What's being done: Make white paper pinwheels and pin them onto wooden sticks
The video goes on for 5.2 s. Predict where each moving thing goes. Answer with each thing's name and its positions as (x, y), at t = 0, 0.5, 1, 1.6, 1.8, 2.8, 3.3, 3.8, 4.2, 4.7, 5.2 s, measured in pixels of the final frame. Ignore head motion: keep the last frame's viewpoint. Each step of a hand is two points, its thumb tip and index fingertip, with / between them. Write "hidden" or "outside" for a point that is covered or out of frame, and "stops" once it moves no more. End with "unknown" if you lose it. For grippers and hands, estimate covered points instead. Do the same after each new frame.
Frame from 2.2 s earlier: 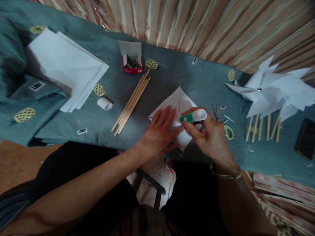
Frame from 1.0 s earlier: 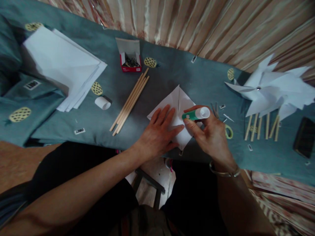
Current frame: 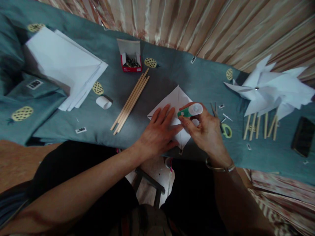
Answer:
green and white glue stick: (190, 111) (191, 114) (224, 103) (199, 102) (174, 109) (159, 120) (154, 126) (117, 85) stops
white glue stick cap: (104, 102) (104, 102) (104, 102) (104, 102) (104, 103) (139, 119) (135, 128) (101, 91) stops
left hand: (175, 142)/(182, 126) (176, 143)/(182, 126) (178, 143)/(186, 122) (108, 112)/(103, 93) (104, 108)/(109, 96) (140, 127)/(142, 114) (146, 134)/(148, 122) (110, 93)/(107, 83) (157, 136)/(164, 127) (171, 141)/(173, 132) (176, 135)/(174, 134)
right hand: (179, 117)/(182, 111) (181, 121)/(183, 115) (233, 100)/(215, 104) (203, 100)/(197, 100) (177, 110)/(177, 105) (160, 125)/(161, 117) (155, 129)/(156, 122) (191, 117)/(189, 108) (195, 137)/(187, 129) (188, 147)/(180, 132) (189, 143)/(184, 131)

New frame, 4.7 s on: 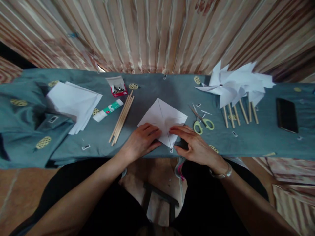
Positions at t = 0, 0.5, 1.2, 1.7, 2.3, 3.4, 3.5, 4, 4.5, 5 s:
white paper square for a pinwheel: (163, 121) (164, 118) (160, 114) (160, 114) (159, 115) (160, 119) (157, 119) stops
left hand: (161, 142)/(162, 135) (162, 136)/(163, 137) (161, 134)/(165, 133) (161, 133)/(164, 131) (161, 132)/(164, 132) (151, 128)/(156, 126) (146, 126)/(152, 124) (159, 140)/(159, 140) (156, 142)/(155, 144) (158, 144)/(162, 138)
right hand: (176, 145)/(166, 133) (176, 141)/(168, 132) (166, 126)/(164, 127) (167, 125)/(166, 126) (168, 127)/(161, 123) (179, 120)/(177, 111) (179, 124)/(176, 117) (175, 131)/(168, 125) (174, 135)/(171, 134) (164, 128)/(161, 129)

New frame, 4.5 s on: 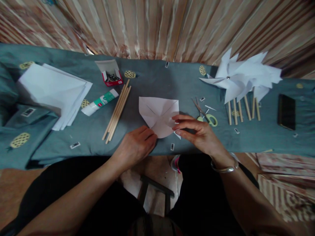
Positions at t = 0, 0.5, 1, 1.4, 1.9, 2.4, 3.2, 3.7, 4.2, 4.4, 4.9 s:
white paper square for a pinwheel: (159, 117) (158, 116) (158, 116) (158, 116) (158, 116) (158, 116) (161, 123) (161, 123) stops
left hand: (156, 139)/(154, 142) (159, 142)/(163, 135) (159, 142)/(162, 139) (158, 142)/(163, 139) (159, 142)/(163, 139) (159, 140)/(160, 139) (148, 132)/(153, 127) (159, 148)/(160, 147) (147, 142)/(148, 144) (149, 145)/(150, 146) (159, 149)/(159, 147)
right hand: (176, 132)/(173, 131) (165, 124)/(161, 125) (165, 122)/(161, 123) (164, 122)/(161, 122) (165, 124)/(157, 122) (163, 128)/(154, 123) (179, 118)/(177, 111) (188, 122)/(184, 116) (179, 142)/(172, 135) (177, 140)/(172, 139) (170, 142)/(168, 141)

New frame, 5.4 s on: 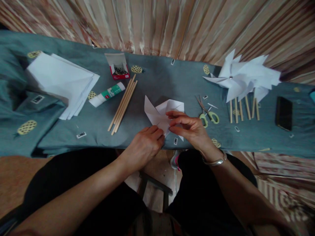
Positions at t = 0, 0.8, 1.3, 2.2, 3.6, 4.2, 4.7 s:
left hand: (162, 141)/(161, 141) (161, 141)/(162, 140) (161, 141)/(161, 140) (161, 141)/(161, 142) (143, 119)/(152, 115) (163, 140)/(164, 140) (160, 141)/(161, 142)
right hand: (169, 129)/(170, 128) (166, 122)/(166, 124) (166, 122)/(166, 123) (167, 127)/(157, 121) (185, 121)/(182, 115) (190, 123)/(185, 121) (175, 130)/(174, 130)

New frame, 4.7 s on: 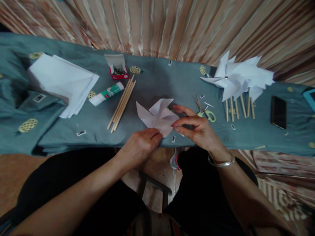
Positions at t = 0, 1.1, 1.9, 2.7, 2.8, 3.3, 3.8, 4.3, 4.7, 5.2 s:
left hand: (158, 139)/(159, 140) (158, 139)/(162, 138) (158, 139)/(162, 137) (158, 139)/(162, 138) (158, 139)/(162, 138) (147, 128)/(150, 126) (142, 125)/(146, 123) (148, 133)/(143, 120) (155, 123)/(154, 118) (158, 119)/(155, 115)
right hand: (173, 128)/(171, 128) (164, 121)/(160, 123) (164, 121)/(159, 123) (162, 123)/(158, 122) (162, 124)/(158, 123) (162, 126)/(154, 122) (164, 127)/(154, 121) (164, 128)/(155, 122) (164, 125)/(157, 121) (163, 129)/(152, 118)

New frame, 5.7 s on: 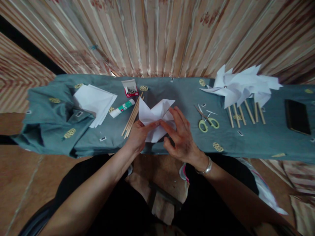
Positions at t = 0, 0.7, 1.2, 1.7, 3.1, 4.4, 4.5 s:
white paper square for a pinwheel: (158, 121) (160, 121) (166, 123) (164, 123) (158, 112) (154, 110) (151, 109)
left hand: (163, 122)/(159, 118) (162, 122)/(158, 118) (167, 125)/(163, 120) (165, 125)/(162, 120) (161, 113)/(156, 108) (156, 110)/(151, 107) (154, 110)/(150, 107)
right hand: (166, 137)/(158, 122) (171, 131)/(169, 113) (167, 124)/(167, 122) (164, 124)/(166, 125) (165, 119)/(165, 122) (167, 120)/(166, 121) (169, 120)/(168, 121)

